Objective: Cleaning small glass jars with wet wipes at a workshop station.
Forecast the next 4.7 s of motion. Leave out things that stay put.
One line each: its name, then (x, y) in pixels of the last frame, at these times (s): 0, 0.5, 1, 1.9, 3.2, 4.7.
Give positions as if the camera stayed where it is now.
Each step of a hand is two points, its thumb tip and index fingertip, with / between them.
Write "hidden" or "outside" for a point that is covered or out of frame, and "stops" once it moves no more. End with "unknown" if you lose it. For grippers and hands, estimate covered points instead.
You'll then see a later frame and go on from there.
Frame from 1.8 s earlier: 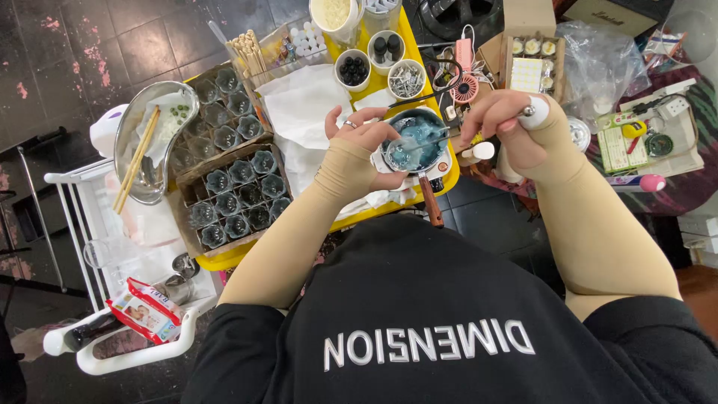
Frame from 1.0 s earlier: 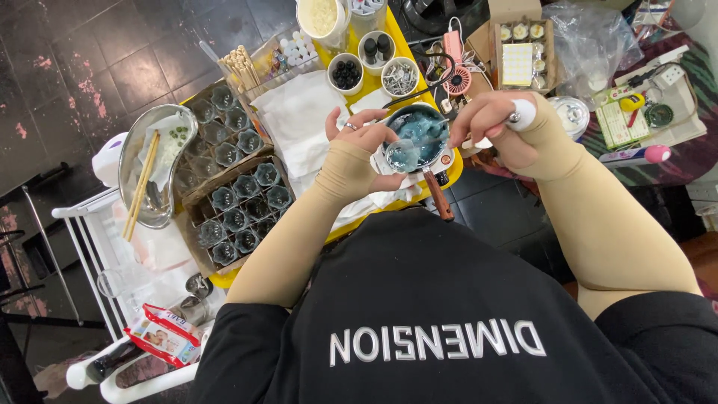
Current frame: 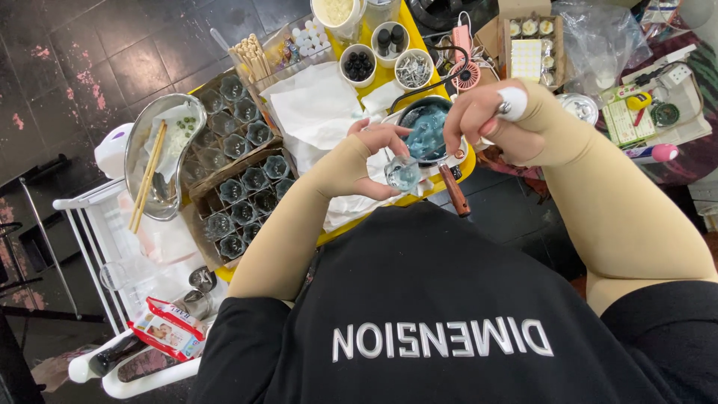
small faceted glass jar: (402, 173) (395, 185) (390, 183) (404, 155) (397, 166) (399, 172)
thin metal spatula: (442, 156) (430, 166) (439, 163) (459, 185) (454, 168) (453, 173)
left hand: (396, 196)/(400, 162) (383, 208)/(399, 172) (384, 206)/(390, 171) (406, 174)/(390, 149) (399, 188)/(392, 152) (404, 192)/(392, 160)
right hand: (475, 127)/(480, 147) (467, 134)/(473, 150) (503, 138)/(495, 153) (525, 212)/(511, 211) (533, 182)/(514, 178) (516, 179)/(502, 182)

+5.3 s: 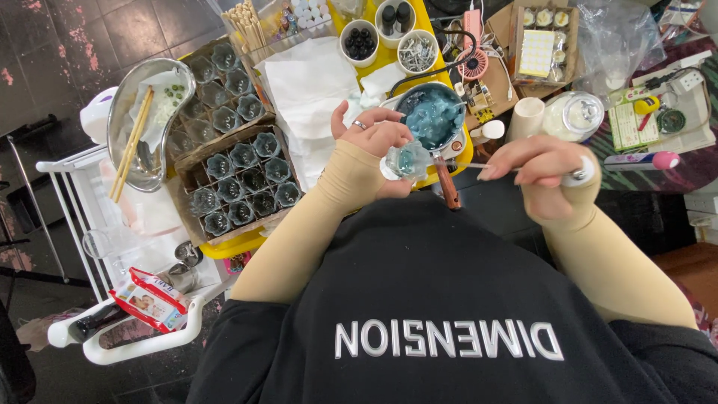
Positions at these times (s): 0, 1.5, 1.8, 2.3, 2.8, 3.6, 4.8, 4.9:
small faceted glass jar: (407, 160) (406, 173) (403, 176) (401, 172) (404, 169) (413, 150) stops
left hand: (410, 185)/(401, 148) (403, 199)/(403, 160) (400, 200)/(405, 162) (399, 198)/(402, 162) (404, 195)/(403, 155) (420, 176)/(398, 146) (412, 176)/(403, 139) (413, 175)/(402, 136)
right hand: (542, 177)/(526, 179) (564, 161)/(534, 167) (537, 152)/(518, 164) (545, 145)/(523, 149) (570, 156)/(540, 165) (542, 211)/(526, 205) (542, 205)/(525, 199) (550, 201)/(532, 189)

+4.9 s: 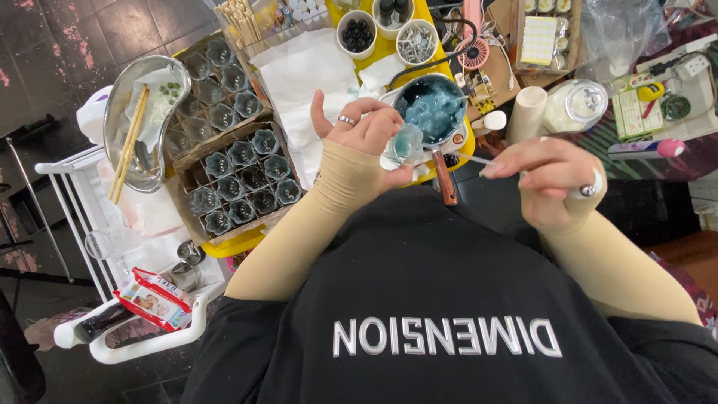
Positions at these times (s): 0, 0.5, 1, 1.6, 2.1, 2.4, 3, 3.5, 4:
small faceted glass jar: (405, 145) (403, 148) (400, 160) (404, 153) (403, 153) (407, 150) hidden hidden hidden
thin metal spatula: (476, 159) (474, 153) (473, 154) (480, 140) (486, 144) (483, 136) (491, 107) stops
left hand: (409, 168)/(396, 129) (411, 170)/(395, 136) (403, 185)/(396, 143) (408, 180)/(404, 140) (407, 178)/(402, 138) (412, 175)/(405, 136) (403, 122)/(426, 77) (397, 117)/(428, 84) (399, 111)/(431, 86)
right hand: (546, 193)/(528, 181) (556, 171)/(533, 173) (554, 168)/(530, 168) (566, 140)/(540, 143) (580, 146)/(550, 149) (575, 139)/(547, 141) (550, 118)/(532, 113) (554, 118)/(532, 116) (549, 121)/(531, 120)

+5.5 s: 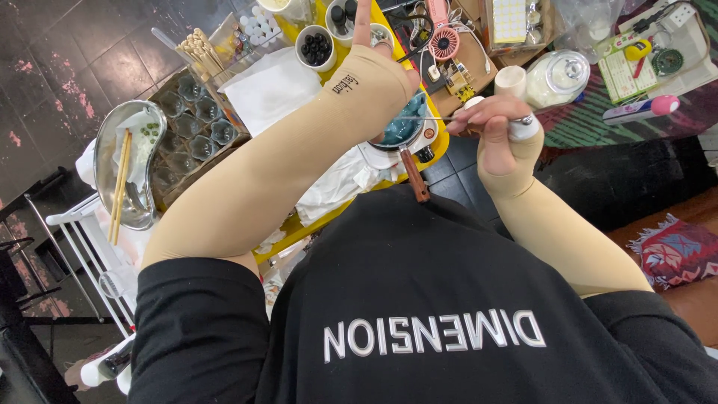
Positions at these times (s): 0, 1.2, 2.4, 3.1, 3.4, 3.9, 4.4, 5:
small faceted glass jar: hidden (282, 164) (204, 195) (197, 191) stops
thin metal spatula: (444, 119) (426, 117) (270, 199) (297, 193) (348, 163) (391, 88) (428, 43) (426, 45)
left hand: (363, 132)/(388, 83) (272, 184)/(241, 168) (186, 219)/(150, 208) (183, 220)/(155, 214) (200, 209)/(185, 198) (380, 114)/(374, 92) (416, 79)/(410, 69) (415, 96)/(406, 88)
right hand: (495, 120)/(483, 119) (477, 124)/(468, 125) (291, 230)/(296, 221) (316, 226)/(302, 227) (400, 172)/(402, 171) (430, 70)/(412, 83) outside outside

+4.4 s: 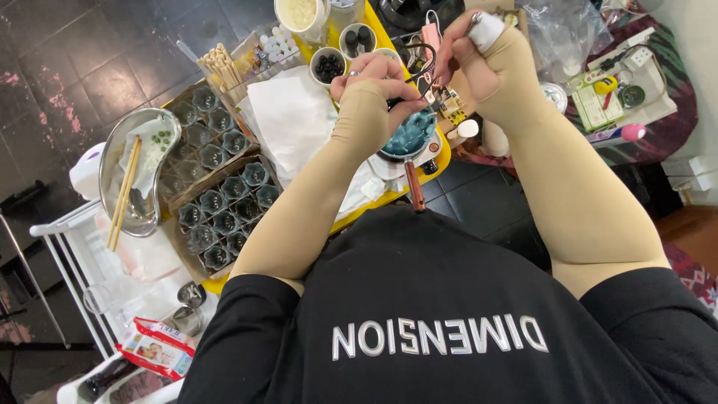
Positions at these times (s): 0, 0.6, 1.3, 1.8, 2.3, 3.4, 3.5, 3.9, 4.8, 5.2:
thin metal spatula: (433, 85) (432, 87) (475, 99) (455, 132) (430, 139) (438, 146) (436, 145) (435, 145) (448, 138) (445, 138)
left hand: (419, 114)/(414, 105) (416, 129)/(409, 121) (370, 109)/(386, 118) (370, 151)/(384, 129) (371, 158)/(381, 133) (393, 150)/(352, 98) (391, 155)/(351, 99) (404, 157)/(351, 90) (295, 162)/(342, 117) (408, 194)/(399, 144)
right hand: (455, 39)/(447, 49) (462, 16)/(455, 39) (534, 60)/(522, 79) (459, 179)/(451, 180) (410, 196)/(396, 186) (419, 196)/(411, 186) (416, 196)/(410, 186) (412, 197)/(407, 186) (427, 191)/(412, 183) (432, 195)/(414, 184)

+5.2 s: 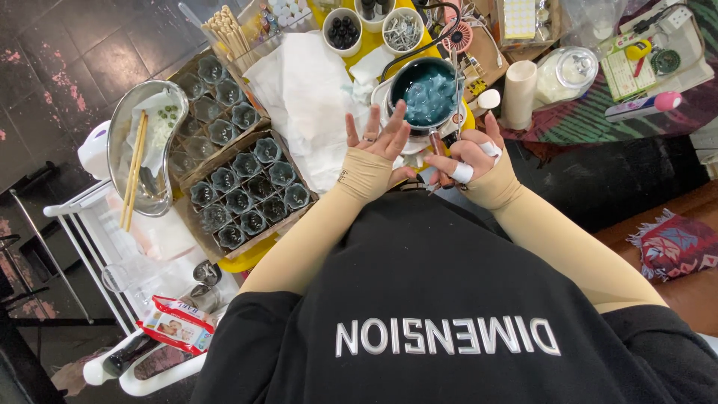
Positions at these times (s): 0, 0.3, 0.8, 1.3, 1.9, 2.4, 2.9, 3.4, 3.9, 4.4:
thin metal spatula: (458, 112) (462, 110) (461, 110) (459, 110) (496, 98) (354, 132) (288, 173) (277, 166) (271, 179) (271, 179)
left hand: (419, 174)/(408, 120) (407, 181)/(406, 135) (424, 180)/(430, 143) (401, 196)/(385, 157) (261, 152)/(301, 104) (231, 191)/(278, 153) (179, 219)/(217, 180) (173, 237)/(210, 194) (185, 229)/(221, 188) (218, 209)/(240, 182)
right hand: (444, 174)/(425, 163) (441, 173)/(427, 163) (441, 173)/(427, 163) (444, 174)/(425, 163) (485, 154)/(481, 134) (454, 129)/(406, 104) (313, 209)/(281, 203) (318, 192)/(284, 194) (310, 203)/(285, 186) (329, 215)/(313, 192)

